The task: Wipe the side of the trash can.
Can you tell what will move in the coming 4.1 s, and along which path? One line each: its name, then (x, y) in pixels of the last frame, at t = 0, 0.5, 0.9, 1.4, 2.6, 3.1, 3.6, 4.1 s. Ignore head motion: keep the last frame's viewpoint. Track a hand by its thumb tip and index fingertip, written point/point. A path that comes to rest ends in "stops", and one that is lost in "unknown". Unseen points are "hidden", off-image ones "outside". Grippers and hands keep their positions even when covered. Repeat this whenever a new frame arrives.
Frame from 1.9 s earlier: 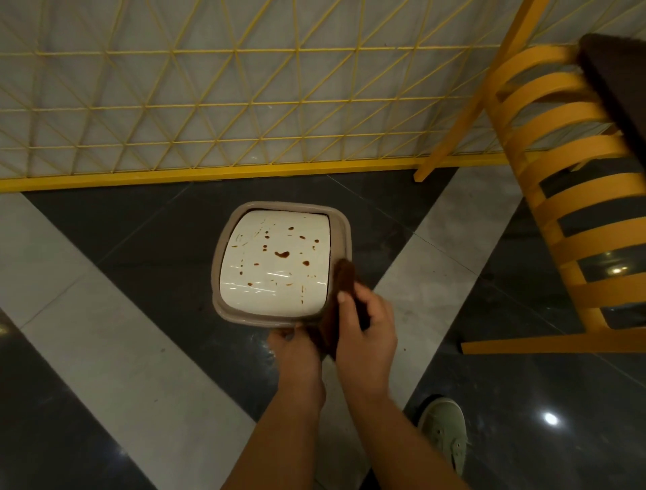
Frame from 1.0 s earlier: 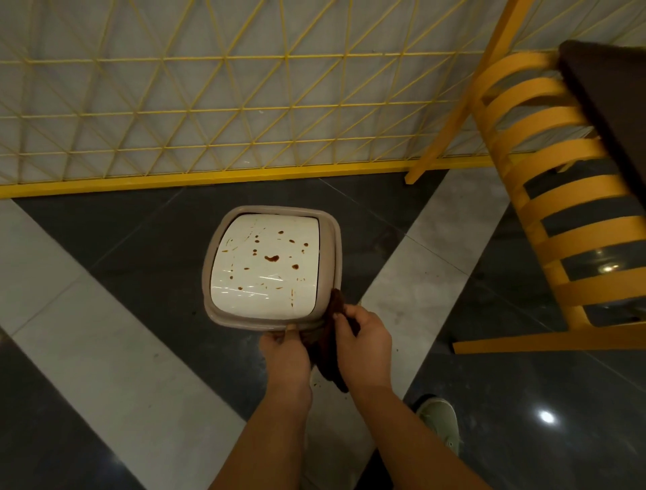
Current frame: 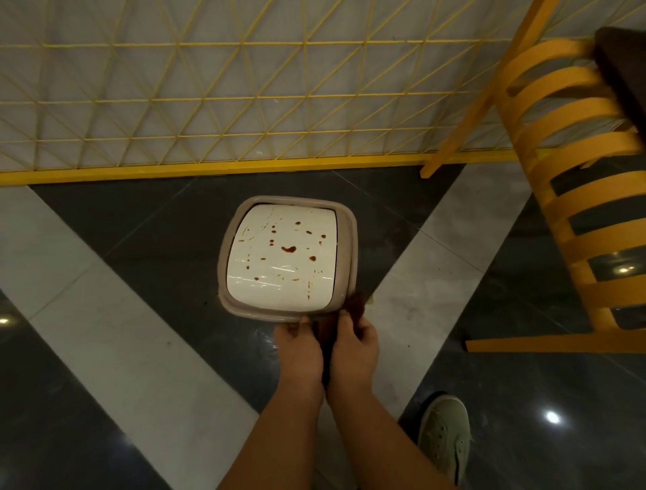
small beige trash can with white swing lid: (288, 259) (288, 258) (288, 257) (291, 260) (301, 255) stops
dark brown cleaning cloth: (338, 325) (332, 331) (353, 301) (331, 338) (369, 288) (355, 304) (333, 330) (323, 354)
left hand: (311, 317)/(306, 308) (310, 316)/(306, 310) (315, 309)/(302, 303) (300, 332)/(299, 325) (306, 323)/(296, 313) (295, 318)/(289, 310) (314, 321)/(322, 321) (302, 314)/(305, 317)
right hand: (343, 315)/(344, 309) (326, 319)/(332, 315) (355, 272)/(349, 279) (330, 321)/(326, 325) (372, 257)/(371, 260) (366, 269)/(362, 274) (327, 323)/(335, 319) (330, 319)/(334, 321)

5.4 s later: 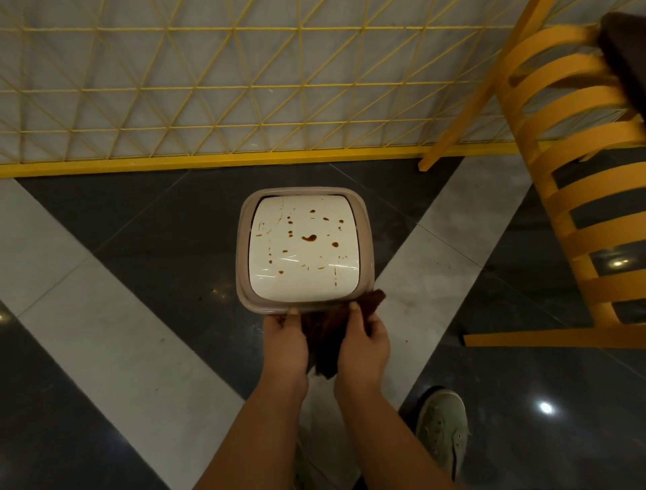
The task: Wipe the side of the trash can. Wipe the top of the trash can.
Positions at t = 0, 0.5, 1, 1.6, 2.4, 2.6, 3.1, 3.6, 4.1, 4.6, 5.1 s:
small beige trash can with white swing lid: (305, 250) (285, 248) (291, 251) (293, 250) (310, 247) (311, 243) (317, 246) (333, 278) (335, 283) (322, 277) (325, 281)
dark brown cleaning cloth: (335, 329) (343, 312) (332, 322) (366, 288) (360, 310) (333, 319) (329, 331) (405, 330) (398, 288) (367, 251) (341, 257)
left hand: (297, 305)/(290, 293) (262, 301)/(260, 298) (273, 322)/(268, 315) (268, 320)/(268, 310) (285, 316)/(278, 310) (287, 316)/(288, 310) (288, 314)/(283, 304) (276, 323)/(281, 311) (291, 271)/(274, 228) (301, 287)/(273, 223) (301, 292)/(286, 227)
right hand: (355, 304)/(351, 300) (351, 277)/(344, 286) (350, 284)/(346, 290) (382, 254)/(375, 260) (378, 289)/(380, 285) (334, 323)/(344, 299) (342, 328)/(339, 306) (425, 306)/(429, 295) (408, 267)/(412, 258) (363, 245)/(377, 217) (346, 253)/(347, 224)

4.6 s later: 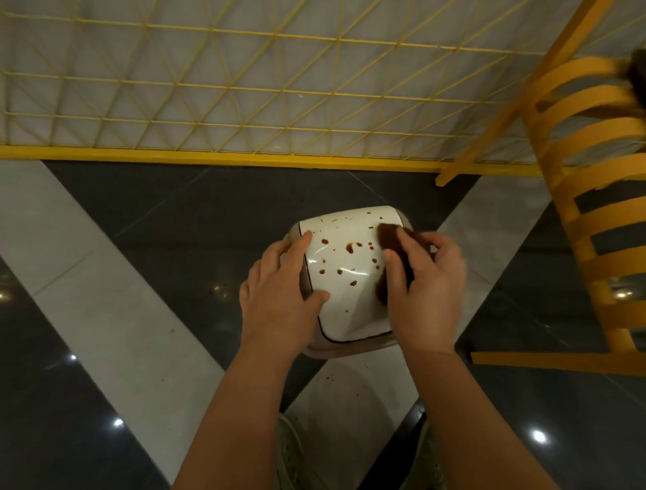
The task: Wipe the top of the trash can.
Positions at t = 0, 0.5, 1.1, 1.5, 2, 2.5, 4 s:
dark brown cleaning cloth: (395, 259) (368, 262) (331, 285) (419, 239) (390, 258) (401, 241) (400, 275)
right hand: (392, 253)/(407, 227) (374, 259)/(376, 231) (337, 312)/(333, 270) (449, 206)/(452, 178) (384, 271)/(386, 228) (406, 228)/(406, 204) (394, 313)/(394, 269)

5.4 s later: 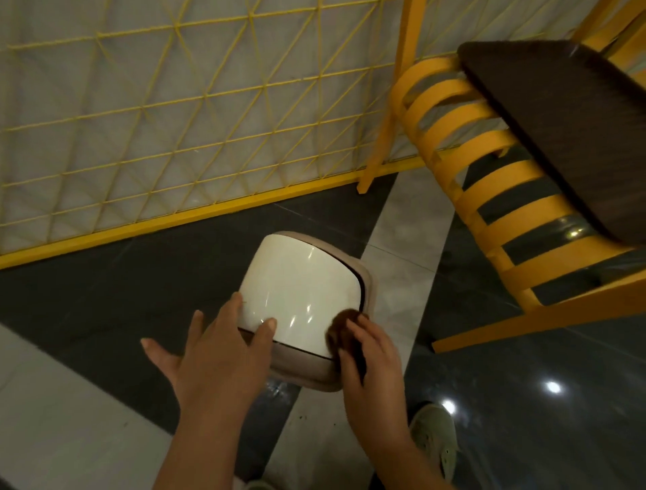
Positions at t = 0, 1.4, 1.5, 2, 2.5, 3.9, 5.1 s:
small beige trash can with white swing lid: (305, 308) (274, 311) (273, 312) (278, 311) (284, 315) (294, 319) (295, 317)
dark brown cleaning cloth: (345, 337) (321, 298) (306, 292) (322, 320) (325, 300) (322, 337) (298, 323)
left hand: (267, 308)/(235, 284) (258, 317)/(213, 276) (260, 318)/(214, 278) (262, 316)/(218, 276) (264, 315)/(222, 275) (271, 315)/(232, 273) (268, 311)/(233, 272)
right hand: (341, 351)/(346, 316) (320, 291)/(323, 272) (303, 289)/(302, 266) (323, 310)/(324, 320) (328, 284)/(325, 270) (320, 346)/(315, 328) (303, 344)/(287, 324)

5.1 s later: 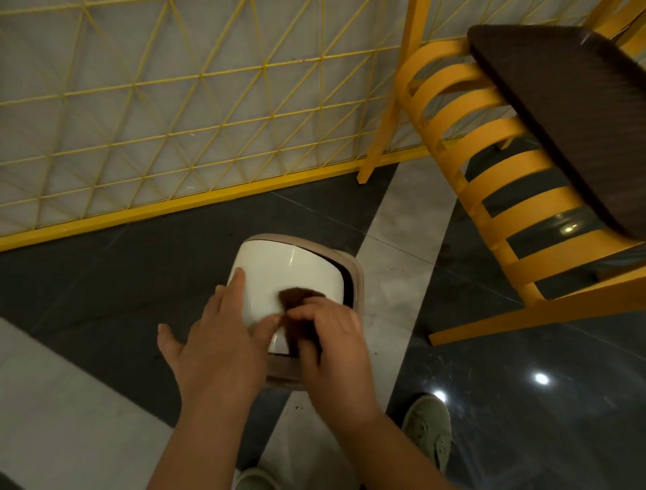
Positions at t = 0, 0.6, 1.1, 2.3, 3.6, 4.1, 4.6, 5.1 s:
small beige trash can with white swing lid: (295, 308) (294, 310) (296, 310) (289, 301) (295, 357) (293, 364) (303, 362) (302, 361)
dark brown cleaning cloth: (299, 314) (333, 296) (313, 299) (305, 289) (313, 324) (352, 296) (308, 342) (326, 329)
left hand: (267, 302)/(231, 261) (272, 304)/(234, 262) (271, 304)/(232, 260) (273, 297)/(231, 258) (300, 351)/(240, 279) (338, 372)/(258, 274) (339, 359)/(251, 286) (353, 367)/(253, 286)
right hand: (303, 336)/(287, 315) (331, 290)/(322, 278) (312, 305)/(302, 288) (303, 303)/(294, 283) (313, 347)/(293, 329) (350, 300)/(338, 279) (320, 378)/(295, 324) (334, 348)/(308, 318)

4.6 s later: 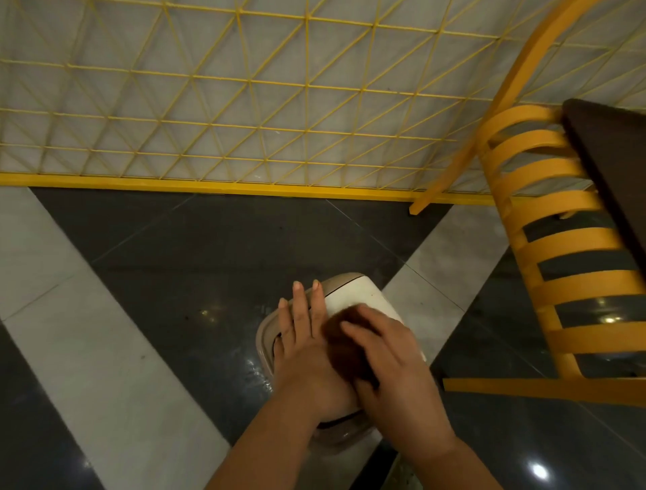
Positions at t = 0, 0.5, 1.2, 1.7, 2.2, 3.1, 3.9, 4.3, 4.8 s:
small beige trash can with white swing lid: (337, 359) (336, 357) (336, 357) (339, 359) (333, 352) (315, 347) (316, 347) (316, 341) (316, 340)
dark brown cleaning cloth: (347, 341) (367, 334) (408, 327) (390, 311) (390, 320) (373, 381) (371, 373) (371, 315) (371, 313)
left hand: (369, 367)/(309, 277) (381, 378)/(310, 278) (388, 396)/(317, 280) (392, 401)/(319, 276) (380, 401)/(325, 269) (366, 421)/(315, 277) (373, 414)/(312, 275) (372, 401)/(309, 274) (377, 397)/(311, 271)
right hand: (348, 377)/(342, 321) (370, 355)/(354, 320) (403, 328)/(404, 305) (389, 303)/(387, 288) (389, 315)/(389, 294) (367, 374)/(375, 351) (376, 348)/(372, 332) (375, 296)/(369, 291) (374, 297)/(371, 290)

